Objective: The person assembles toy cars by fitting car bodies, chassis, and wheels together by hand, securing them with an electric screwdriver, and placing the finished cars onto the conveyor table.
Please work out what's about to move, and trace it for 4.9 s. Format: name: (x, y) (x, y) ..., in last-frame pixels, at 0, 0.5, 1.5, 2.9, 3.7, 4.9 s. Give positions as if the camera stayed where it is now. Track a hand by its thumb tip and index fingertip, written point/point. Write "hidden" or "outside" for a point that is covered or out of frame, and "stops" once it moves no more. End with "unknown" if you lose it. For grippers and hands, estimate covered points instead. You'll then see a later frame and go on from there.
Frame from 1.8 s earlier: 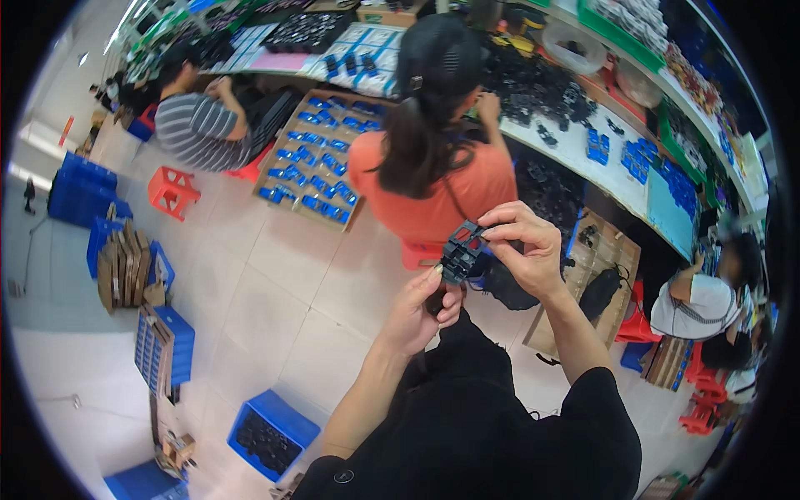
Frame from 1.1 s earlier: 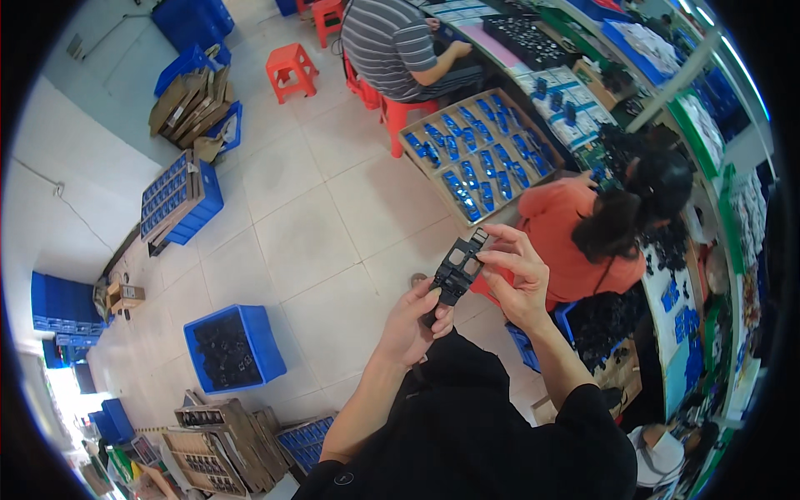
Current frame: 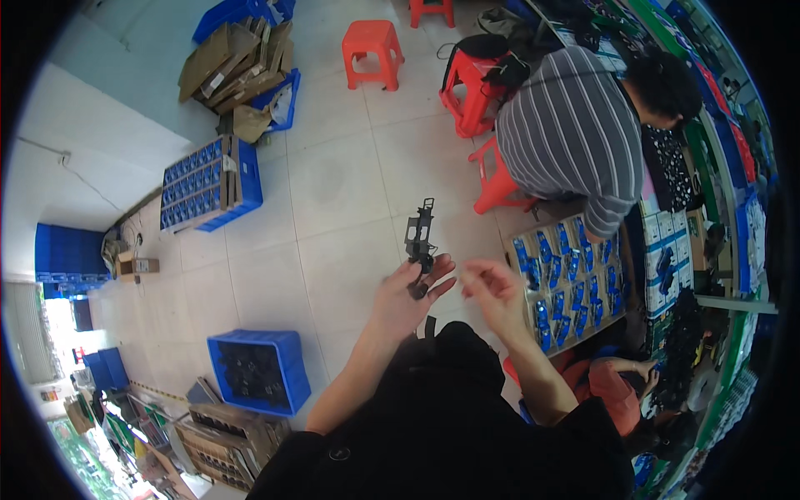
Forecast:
black plastic car interior frame: (420, 242) (404, 102) outside outside outside outside
left hand: (416, 268)/(432, 261) (398, 111)/(413, 109) outside outside outside outside
right hand: (467, 281)/(468, 263) (399, 146)/(402, 137) (378, 2)/outside outside outside outside

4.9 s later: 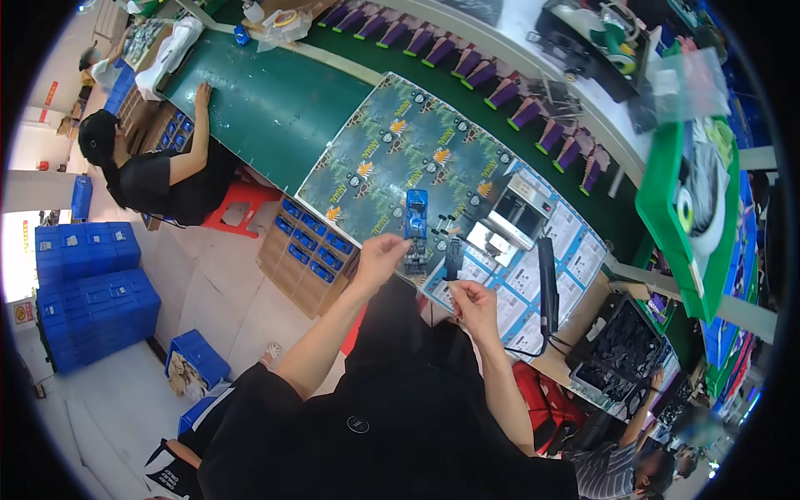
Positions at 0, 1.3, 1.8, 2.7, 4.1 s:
black plastic car interior frame: (416, 259) (409, 270) (433, 260) (408, 255) (409, 265)
blue toy car body: (416, 212) (416, 212) (416, 212) (409, 243) (410, 261)
left hand: (410, 244)/(409, 249) (408, 258)/(408, 259) (394, 181)/(402, 176) (392, 201)/(421, 212) (415, 268)/(419, 245)
right hand: (453, 287)/(448, 289) (399, 277)/(419, 268) (426, 268)/(443, 263) (406, 263)/(423, 255) (399, 289)/(427, 275)

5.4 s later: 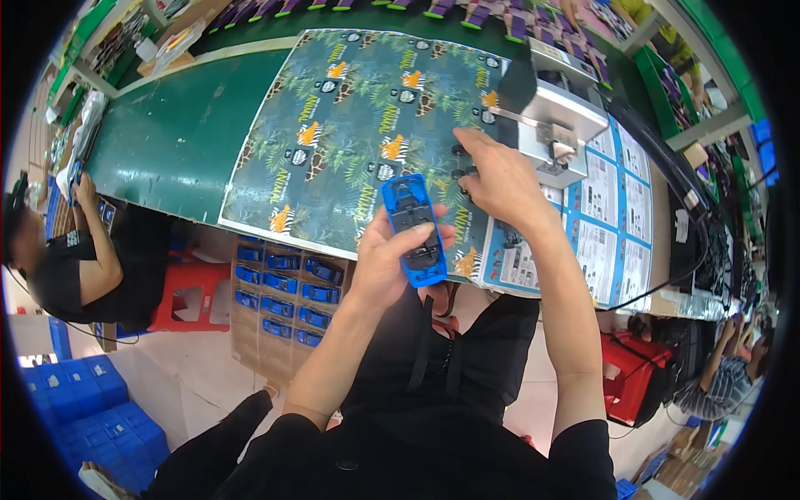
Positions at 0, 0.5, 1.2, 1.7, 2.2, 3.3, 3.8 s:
axle with two black wheels: (465, 175) (428, 203) (405, 196) (397, 196) (399, 199) (397, 197) (405, 195)
axle with two black wheels: (461, 150) (461, 150) (461, 150) (480, 184) (432, 250) stops
black car chassis plate: (510, 230) (510, 230) (510, 230) (510, 230) (510, 230) (510, 230) (497, 199)
left hand: (427, 227)/(423, 199) (446, 233)/(433, 199) (427, 228)/(424, 199) (421, 225)/(418, 196) (423, 222)/(419, 198) stops
right hand: (470, 177)/(463, 135) (426, 228)/(460, 172) (485, 180)/(489, 134) (464, 212)/(490, 162) (420, 270)/(459, 214) (507, 225)/(533, 197) (504, 221)/(514, 216)

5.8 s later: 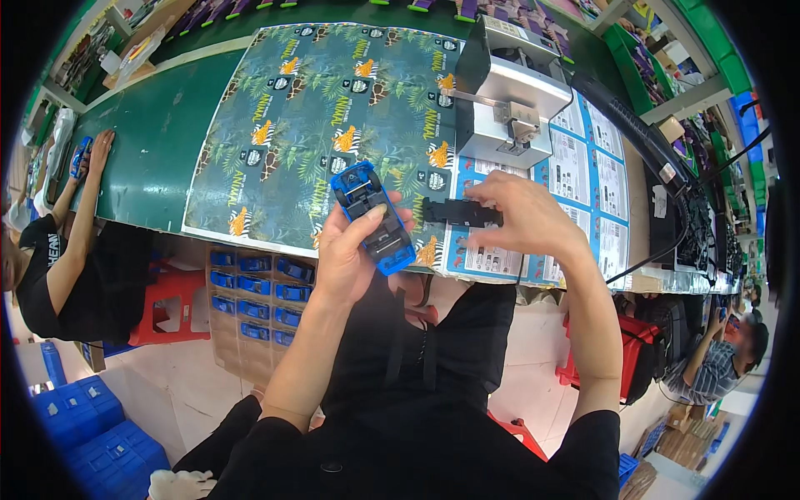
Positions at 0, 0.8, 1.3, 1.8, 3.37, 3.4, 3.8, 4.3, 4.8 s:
blue toy car body: (372, 219) (377, 217) (371, 220) (380, 221) (414, 241) (413, 241) (421, 249) (402, 232) (408, 226)
axle with two black wheels: (358, 190) (363, 188) (367, 188) (371, 188) (411, 215) (411, 216) hidden hidden hidden
black car chassis plate: (462, 214) (486, 213) (380, 218) (380, 222) (415, 243) (415, 244) (418, 252) (405, 234) (412, 228)
black corded electric screwdriver: (631, 134) (631, 134) (631, 134) (631, 134) (631, 134) (631, 134) (631, 134) (631, 134) (688, 179)
left hand: (376, 211)/(380, 187) (382, 208)/(383, 187) (334, 189)/(385, 178) (378, 203)/(385, 186) (427, 225)/(430, 207) (430, 228)/(432, 208) (439, 252)/(434, 229) (417, 215)/(422, 195) (424, 208)/(426, 189)
right hand: (483, 239)/(479, 197) (491, 209)/(504, 223) (394, 208)/(409, 225) (393, 215)/(416, 222) (446, 255)/(451, 237) (456, 244)/(464, 219) (410, 227)/(407, 210) (567, 189)/(560, 185) (706, 147)/(693, 142)

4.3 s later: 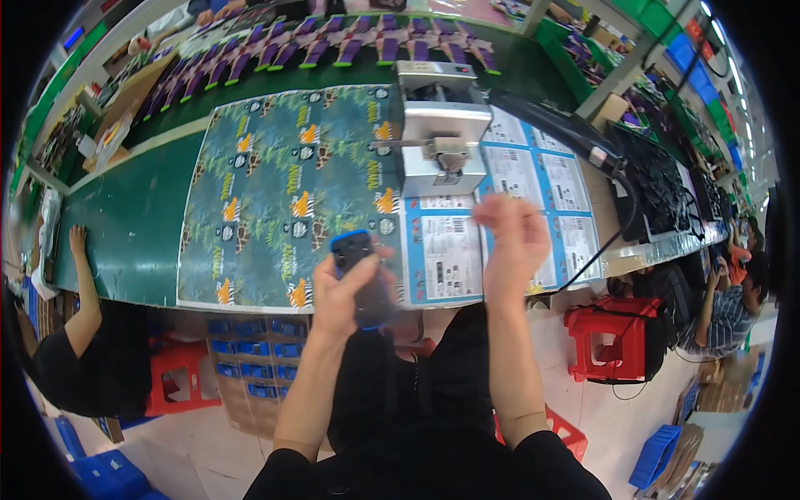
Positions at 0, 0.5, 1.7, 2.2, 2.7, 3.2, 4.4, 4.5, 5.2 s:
blue toy car body: (362, 279) (373, 274) (378, 258) (380, 258) (378, 263) (375, 263) (339, 244) (341, 243) (351, 246)
axle with two black wheels: hidden hidden (376, 231) (376, 232) (382, 234) (385, 236) (325, 221) (329, 220) (346, 213)
axle with two black wheels: hidden hidden (388, 285) (389, 286) (390, 288) (392, 289) (362, 261) (363, 259) (375, 264)
black car chassis plate: (364, 280) (369, 273) (383, 260) (383, 261) (387, 263) (388, 263) (345, 242) (347, 241) (361, 242)
black corded electric screwdriver: (560, 127) (612, 158) (517, 118) (493, 105) (493, 203) (467, 221) (549, 168) (548, 150) (506, 182)
left hand: (371, 262)/(375, 242) (377, 254)/(378, 236) (392, 239)/(389, 225) (394, 240)/(391, 226) (401, 243)/(397, 228) (403, 241)/(402, 232) (348, 228)/(345, 210) (345, 232)/(342, 210) (375, 247)/(356, 212)
right hand: (502, 205)/(497, 202) (623, 118)/(610, 118) (573, 119)/(504, 80) (461, 71)/(467, 92) (560, 178)/(512, 164) (517, 212)/(480, 189) (585, 142)/(556, 132) (560, 111)/(551, 110) (526, 133)/(512, 145)

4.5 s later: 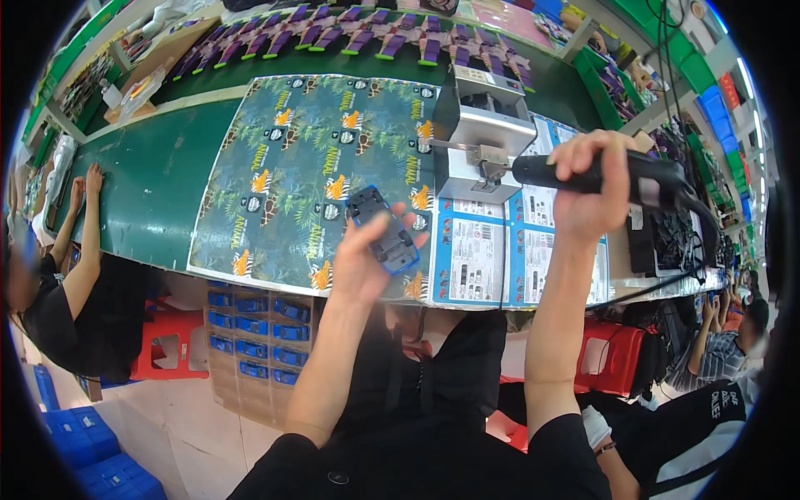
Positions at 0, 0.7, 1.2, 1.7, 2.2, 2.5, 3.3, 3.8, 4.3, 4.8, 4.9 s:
blue toy car body: (382, 230) (389, 235) (387, 237) (383, 233) (385, 239) (386, 247) (267, 193) (92, 183) stops
axle with two black wheels: (368, 206) (384, 203) (384, 203) (394, 203) (394, 200) (390, 201) hidden hidden hidden hidden hidden
axle with two black wheels: (395, 250) (404, 257) (405, 257) (410, 258) (410, 256) (403, 258) hidden hidden hidden hidden hidden
black car chassis plate: (382, 230) (394, 234) (395, 235) (404, 233) (403, 231) (397, 233) hidden hidden hidden hidden hidden
black corded electric screwdriver: (598, 175) (560, 197) (498, 257) (458, 254) (461, 279) (550, 278) (545, 254) (557, 245) (559, 224) stops
left hand: (383, 221)/(380, 199) (408, 240)/(393, 203) (410, 241)/(395, 205) (416, 236)/(406, 207) (409, 217)/(407, 204) (353, 198)/(404, 202) (286, 207)/(288, 164) (161, 207)/(140, 212) (161, 209)/(145, 212) stops
right hand: (610, 142)/(601, 140) (578, 156)/(563, 165) (511, 246)/(503, 230) (490, 273)/(477, 247) (482, 279)/(471, 252) (526, 248)/(529, 234) (513, 224)/(529, 220) (519, 231)/(536, 213) (450, 283)/(462, 275) (276, 177)/(285, 178) (270, 178)/(282, 180)

